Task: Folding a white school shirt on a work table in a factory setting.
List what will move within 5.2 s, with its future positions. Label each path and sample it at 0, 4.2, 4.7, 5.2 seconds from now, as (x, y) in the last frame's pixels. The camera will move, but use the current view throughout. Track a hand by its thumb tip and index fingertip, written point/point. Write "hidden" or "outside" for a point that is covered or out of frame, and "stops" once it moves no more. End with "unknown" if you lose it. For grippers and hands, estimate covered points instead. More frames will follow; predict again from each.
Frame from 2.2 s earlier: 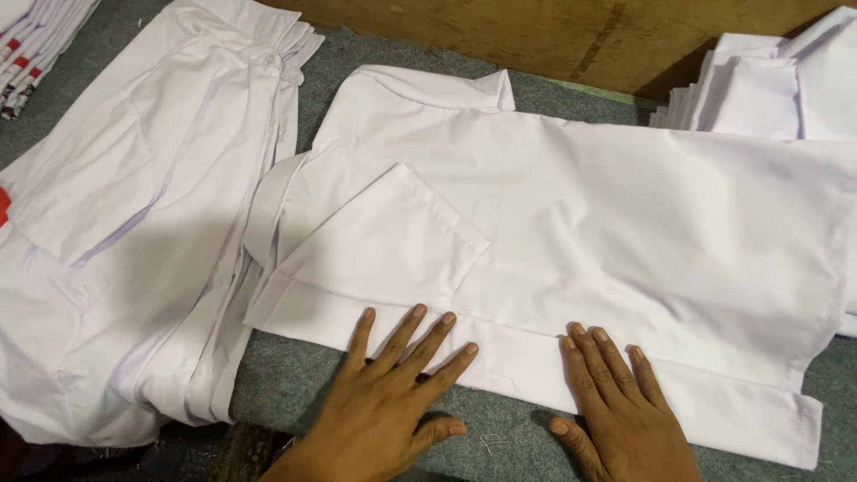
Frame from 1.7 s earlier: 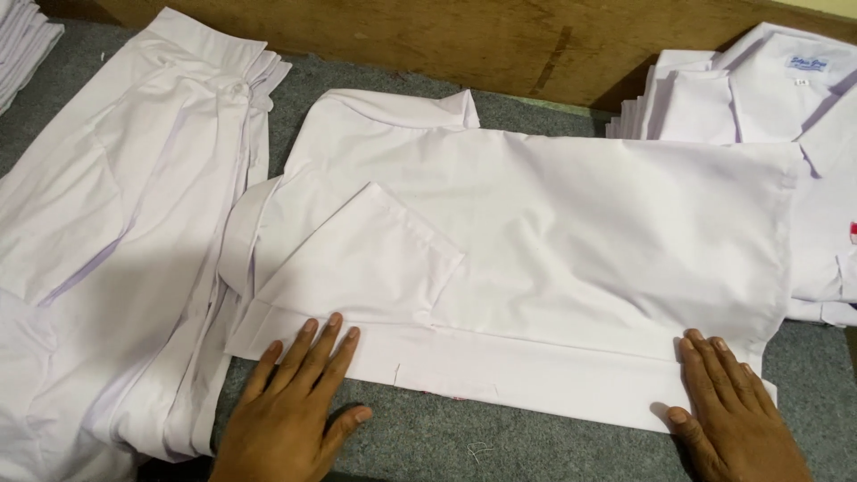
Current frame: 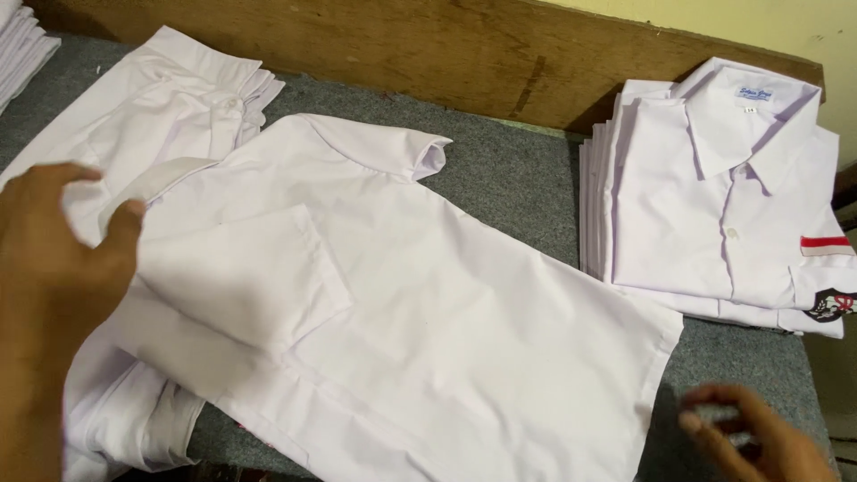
white short-sleeved school shirt: (402, 315) hidden hidden (433, 479)

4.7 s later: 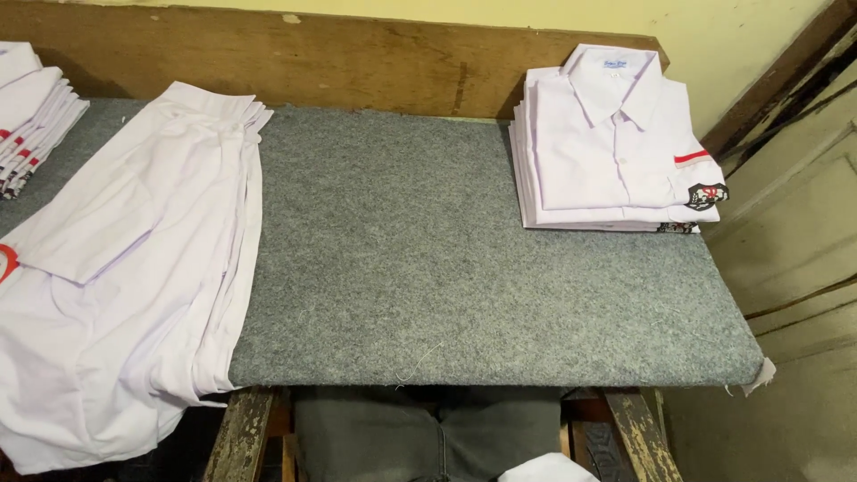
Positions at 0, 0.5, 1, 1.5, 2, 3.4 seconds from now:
white short-sleeved school shirt: hidden (425, 373) (442, 249) (451, 233) (449, 231) (437, 238)

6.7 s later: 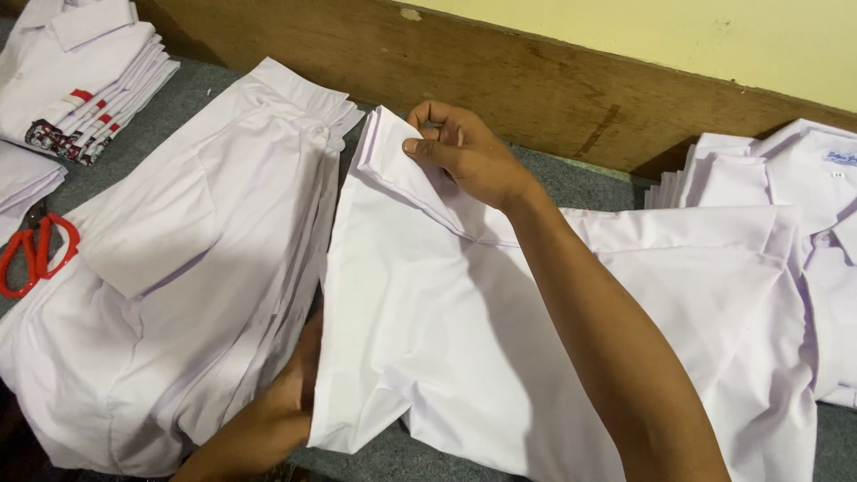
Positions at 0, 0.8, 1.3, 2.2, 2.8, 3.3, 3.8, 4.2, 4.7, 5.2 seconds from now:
white short-sleeved school shirt: (542, 341) (532, 340) (523, 341) (534, 348) (530, 349) (532, 337) stops
left hand: outside/(339, 369) (305, 393)/(316, 363) (305, 456)/(248, 341) (452, 398)/(437, 322) (459, 327)/(437, 269) (437, 287)/(425, 244) (402, 278)/(381, 239) (409, 283)/(397, 235) (518, 316)/(509, 263) (399, 299)/(384, 251)
right hand: (410, 146)/(410, 136) (382, 194)/(387, 175) (492, 334)/(501, 273) (612, 445)/(638, 390) (552, 414)/(563, 354) (503, 327)/(528, 283) (518, 349)/(517, 304) (545, 352)/(572, 295) (551, 297)/(574, 262) (555, 292)/(578, 258)

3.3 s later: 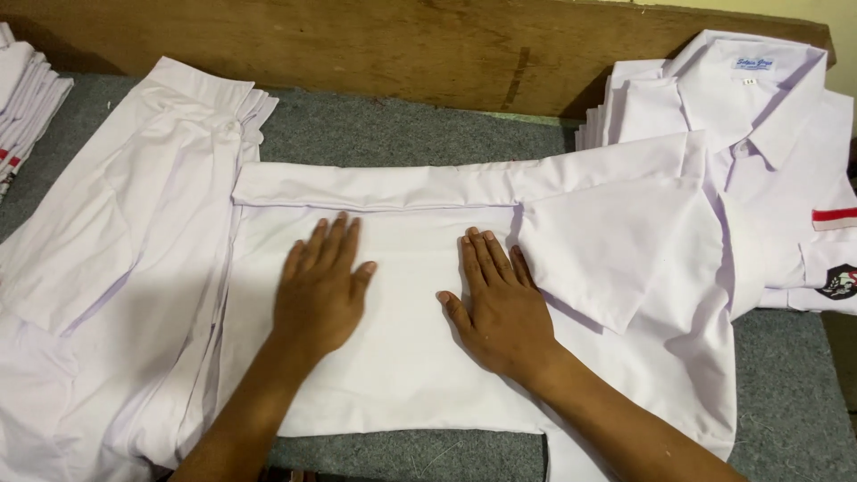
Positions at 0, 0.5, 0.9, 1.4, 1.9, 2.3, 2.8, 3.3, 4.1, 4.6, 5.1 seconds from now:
left hand: (371, 266)/(355, 224) (336, 262)/(312, 227) (343, 266)/(323, 221) (452, 279)/(440, 229) (334, 284)/(314, 239) (376, 319)/(353, 260) (420, 388)/(415, 324) (300, 403)/(300, 341) (378, 447)/(380, 376) (441, 454)/(463, 397) (694, 265)/(741, 291)
right hand: (439, 293)/(463, 245) (458, 312)/(450, 268) (484, 309)/(503, 249) (485, 254)/(508, 216) (484, 250)/(509, 211) (487, 251)/(514, 211) (448, 378)/(458, 313) (579, 386)/(583, 324) (641, 396)/(639, 362) (712, 473)/(725, 443) outside/(750, 469)

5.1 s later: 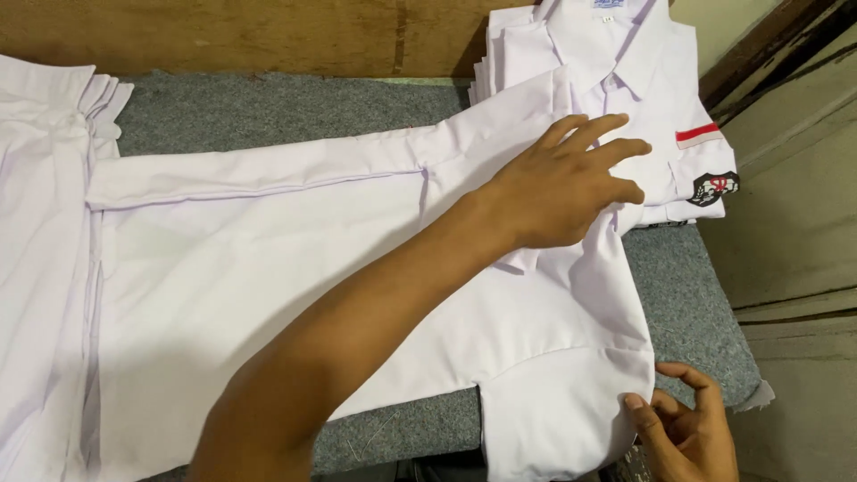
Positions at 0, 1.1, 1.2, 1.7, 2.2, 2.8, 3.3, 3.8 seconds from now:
left hand: (582, 193)/(624, 209) (610, 173)/(627, 175) (609, 193)/(637, 195) (617, 232)/(621, 240) (624, 221)/(628, 240) (619, 207)/(603, 227) (617, 219)/(622, 232) (607, 200)/(639, 218)
right hand: (634, 397)/(658, 370) (636, 255)/(626, 278) (634, 256)/(630, 274) (624, 266)/(632, 280) (641, 264)/(635, 276) (642, 264)/(634, 281) (625, 271)/(625, 282) (615, 380)/(638, 349)

